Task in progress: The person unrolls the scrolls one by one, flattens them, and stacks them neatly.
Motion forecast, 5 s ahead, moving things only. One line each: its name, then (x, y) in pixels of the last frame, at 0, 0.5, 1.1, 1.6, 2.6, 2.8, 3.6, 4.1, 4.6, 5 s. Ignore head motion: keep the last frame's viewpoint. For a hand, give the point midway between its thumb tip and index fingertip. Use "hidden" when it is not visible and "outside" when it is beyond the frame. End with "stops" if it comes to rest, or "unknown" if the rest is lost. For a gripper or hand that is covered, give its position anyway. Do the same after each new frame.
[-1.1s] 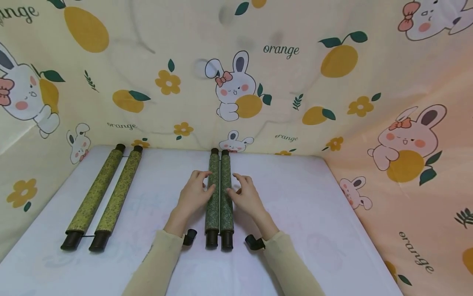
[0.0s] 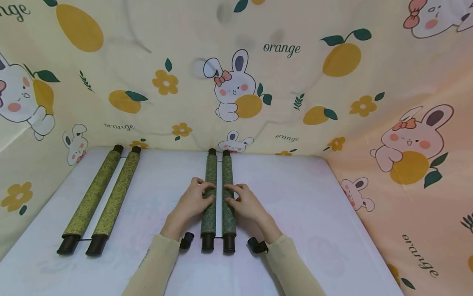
left hand: (219, 191) (216, 190) (214, 192) (213, 193) (203, 191) (202, 190) (196, 192) (187, 194) (183, 195) (177, 195)
right hand: (230, 191) (232, 193) (236, 194) (241, 194) (250, 193) (251, 193) (255, 193) (260, 197) (263, 195) (261, 199)

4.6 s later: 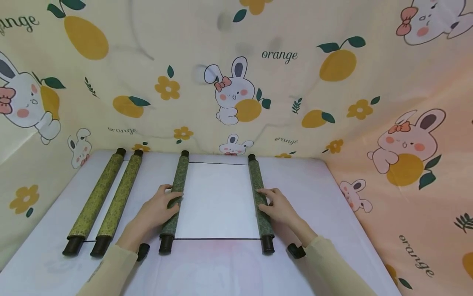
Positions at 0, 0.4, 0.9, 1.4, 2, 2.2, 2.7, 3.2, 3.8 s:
left hand: (185, 197) (179, 197) (173, 200) (168, 198) (163, 199) (162, 201) (157, 205) (151, 203) (155, 206)
right hand: (262, 197) (261, 200) (269, 200) (275, 200) (280, 201) (279, 204) (283, 203) (285, 203) (289, 206)

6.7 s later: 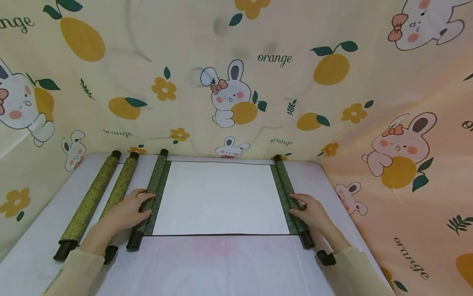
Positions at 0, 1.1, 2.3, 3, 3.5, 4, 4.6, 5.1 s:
yellow-green scroll: (103, 200) (103, 200) (102, 200) (102, 200) (107, 200) (108, 199) (109, 190) (135, 179)
left hand: (158, 203) (131, 200) (95, 201) (95, 203) (101, 202) (103, 200) (104, 194) (130, 189)
right hand: (294, 203) (247, 179) (129, 194) (112, 208) (111, 209) (111, 209) (117, 203) (147, 199)

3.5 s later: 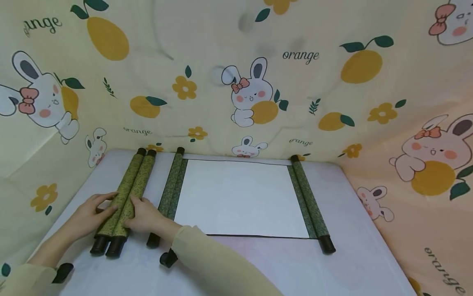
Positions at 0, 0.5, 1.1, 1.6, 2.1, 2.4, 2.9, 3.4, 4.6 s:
yellow-green scroll: (128, 198) (129, 197) (131, 188) (156, 179) (199, 180) (223, 183) (234, 184) stops
left hand: (122, 199) (124, 197) (126, 192) (151, 189) (195, 193) (219, 195) (232, 190) (235, 193) (232, 194)
right hand: (132, 207) (132, 206) (138, 201) (167, 198) (210, 197) (234, 199) (244, 193) (241, 195) (246, 195)

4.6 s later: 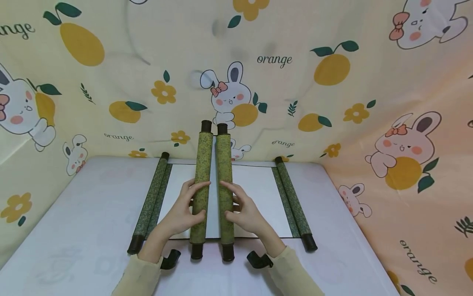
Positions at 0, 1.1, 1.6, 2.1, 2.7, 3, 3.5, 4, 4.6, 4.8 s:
left hand: (213, 196) (209, 194) (209, 193) (209, 192) (205, 191) (204, 193) stops
right hand: (227, 196) (229, 195) (228, 196) (233, 193) (235, 192) (234, 193) (238, 191) stops

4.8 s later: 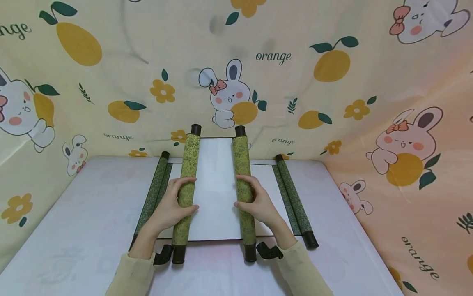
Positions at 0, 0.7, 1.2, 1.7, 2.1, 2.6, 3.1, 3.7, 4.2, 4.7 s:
left hand: (202, 192) (194, 188) (193, 192) (192, 190) (190, 189) (186, 189) (186, 187) (184, 186) stops
right hand: (240, 189) (247, 185) (248, 185) (251, 182) (255, 181) (256, 180) (258, 179) stops

